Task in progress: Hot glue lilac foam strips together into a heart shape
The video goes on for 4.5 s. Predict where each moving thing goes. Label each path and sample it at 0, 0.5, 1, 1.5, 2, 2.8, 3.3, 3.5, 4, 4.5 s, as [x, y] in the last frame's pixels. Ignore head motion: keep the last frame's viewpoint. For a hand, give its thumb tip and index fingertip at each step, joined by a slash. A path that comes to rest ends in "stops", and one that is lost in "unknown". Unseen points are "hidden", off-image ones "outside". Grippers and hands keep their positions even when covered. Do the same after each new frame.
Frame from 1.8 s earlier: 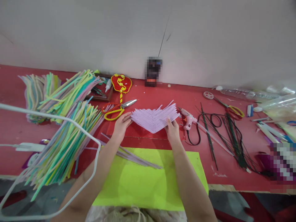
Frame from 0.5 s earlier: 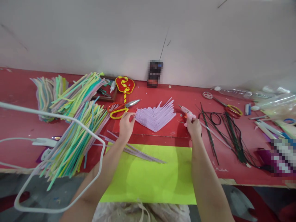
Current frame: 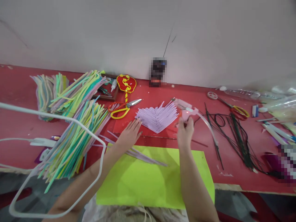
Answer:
pink hot glue gun: [186, 109] [165, 115] [162, 119] [160, 121] [161, 122] [163, 122] [166, 120] [164, 119] [159, 119] [159, 119]
left hand: [140, 131]/[143, 122] [142, 135]/[142, 124] [143, 139]/[147, 128] unknown
right hand: [181, 119]/[183, 117] [163, 122]/[164, 118] [159, 126]/[164, 121] [161, 128]/[163, 123] [161, 129]/[162, 124] [163, 130]/[165, 124] [164, 128]/[169, 123] [162, 126]/[167, 124] [157, 127]/[164, 131] [157, 127]/[163, 131]

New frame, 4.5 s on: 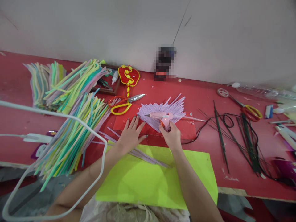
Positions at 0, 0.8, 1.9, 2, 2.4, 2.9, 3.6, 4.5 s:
right hand: [161, 125]/[167, 130] [166, 123]/[170, 127] [166, 124]/[169, 125] [166, 124]/[169, 125] [166, 124]/[169, 125] [166, 124]/[169, 124] [167, 124]/[170, 124] [164, 124]/[167, 123]

